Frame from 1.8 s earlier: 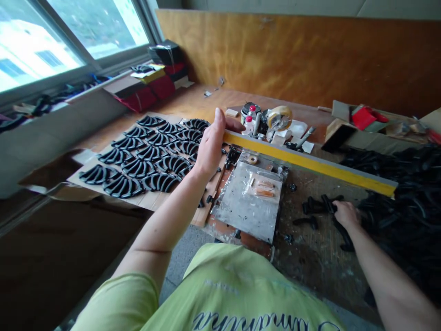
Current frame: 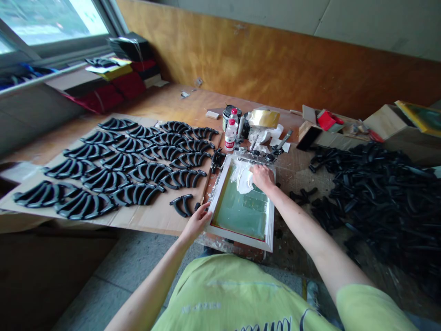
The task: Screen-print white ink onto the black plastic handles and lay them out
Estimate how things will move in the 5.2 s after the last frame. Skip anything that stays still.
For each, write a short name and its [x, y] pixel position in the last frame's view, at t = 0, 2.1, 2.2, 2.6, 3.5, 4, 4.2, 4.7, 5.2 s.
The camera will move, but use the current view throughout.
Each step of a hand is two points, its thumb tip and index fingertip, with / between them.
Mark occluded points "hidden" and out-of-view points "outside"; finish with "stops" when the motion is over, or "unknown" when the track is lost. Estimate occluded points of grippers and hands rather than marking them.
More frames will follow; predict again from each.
yellow-edged screen printing frame: [243, 204] [269, 160] [269, 160] [269, 160] [244, 203] [244, 203] [245, 204] [286, 159] [274, 162]
small ink squeegee: [254, 172] hidden hidden hidden [254, 170] [249, 183] [251, 173] hidden hidden
black plastic handle: hidden [163, 217] [170, 211] stops
black plastic handle: hidden [301, 194] [295, 190] [247, 185] hidden hidden hidden [250, 187] [224, 198]
left hand: [214, 212]/[212, 205] [168, 214]/[169, 228] [175, 211]/[171, 226] [200, 159]/[200, 166] [214, 205]/[211, 196] [215, 205]/[212, 197] [215, 203]/[211, 194] [213, 141]/[226, 147] [237, 201]/[238, 206]
right hand: [256, 172]/[254, 171] [302, 199]/[299, 196] [296, 194]/[296, 191] [252, 190]/[246, 187] [252, 171]/[250, 170] [253, 185]/[249, 186] [250, 178]/[249, 172] [269, 179]/[268, 176] [239, 208]/[236, 205]

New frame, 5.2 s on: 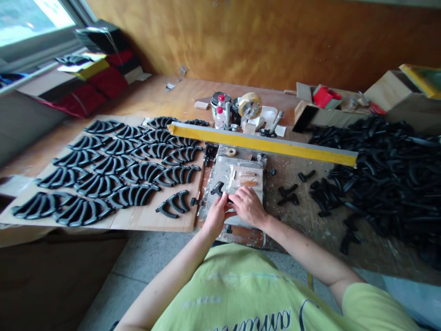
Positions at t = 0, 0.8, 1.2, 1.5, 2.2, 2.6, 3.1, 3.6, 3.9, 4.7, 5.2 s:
yellow-edged screen printing frame: [260, 145] [260, 145] [264, 148] [242, 188] [238, 193] [238, 193] [248, 175] [268, 146] stops
small ink squeegee: hidden [250, 136] [250, 136] [250, 136] [239, 177] [238, 177] [244, 142] stops
black plastic handle: [218, 190] [171, 187] [176, 144] [177, 187] [195, 204] [194, 204] [170, 171] [187, 174] [194, 211] [171, 211] [157, 212]
black plastic handle: [288, 191] [249, 174] [239, 174] hidden hidden hidden hidden [239, 173] [181, 206] [182, 180] [182, 156]
black plastic handle: hidden hidden hidden hidden hidden hidden hidden hidden [277, 204] [291, 192] [239, 177]
left hand: [228, 193]/[231, 198] [187, 179]/[183, 185] [183, 127]/[194, 121] [190, 179]/[197, 178] [204, 203]/[205, 201] [203, 203]/[205, 201] [182, 164]/[191, 166] [196, 162]/[197, 166] [201, 208]/[202, 211] unknown
right hand: [232, 199]/[229, 197] [254, 179]/[249, 175] [238, 184]/[235, 174] [272, 167]/[267, 166] [246, 178]/[243, 180] [245, 177]/[241, 179] [268, 135]/[272, 127] [250, 178]/[250, 178] [206, 213]/[204, 212] [286, 193]/[286, 196] [244, 179]/[240, 178]

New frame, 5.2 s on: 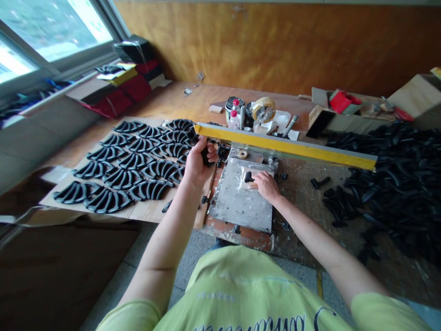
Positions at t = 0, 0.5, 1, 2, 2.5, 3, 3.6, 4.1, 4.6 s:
yellow-edged screen printing frame: [284, 148] [252, 192] [249, 194] [269, 168] [284, 148] [274, 144] stops
small ink squeegee: [257, 144] [257, 144] [252, 171] [260, 138] stops
black plastic handle: [205, 152] [200, 184] [210, 195] [206, 170] [202, 151] [192, 210] [163, 214] [165, 206] [165, 206]
black plastic handle: [251, 178] hidden hidden hidden [254, 178] [188, 205] [154, 222] [172, 199] [230, 164]
left hand: [206, 132]/[212, 135] [213, 182]/[215, 181] [217, 197]/[217, 191] unknown
right hand: [254, 181]/[251, 180] [288, 171]/[287, 168] [258, 173]/[255, 173] [288, 145]/[289, 140] [262, 182]/[260, 177] [207, 216]/[206, 211] [186, 209]/[192, 203] [212, 198]/[213, 197] [290, 204]/[288, 204]

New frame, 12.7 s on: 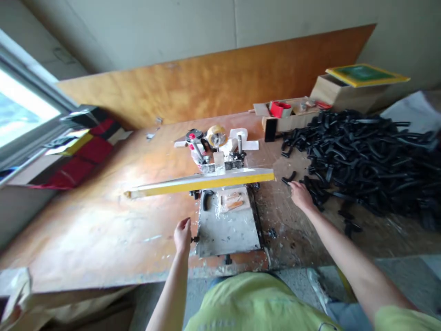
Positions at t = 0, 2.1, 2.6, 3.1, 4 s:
black plastic handle: hidden [348, 227] [346, 214] [277, 208] [156, 249]
right hand: [294, 190]/[288, 184] [306, 241]/[301, 234] [333, 228]/[336, 222] [279, 221]/[275, 216] [302, 215]/[300, 213]

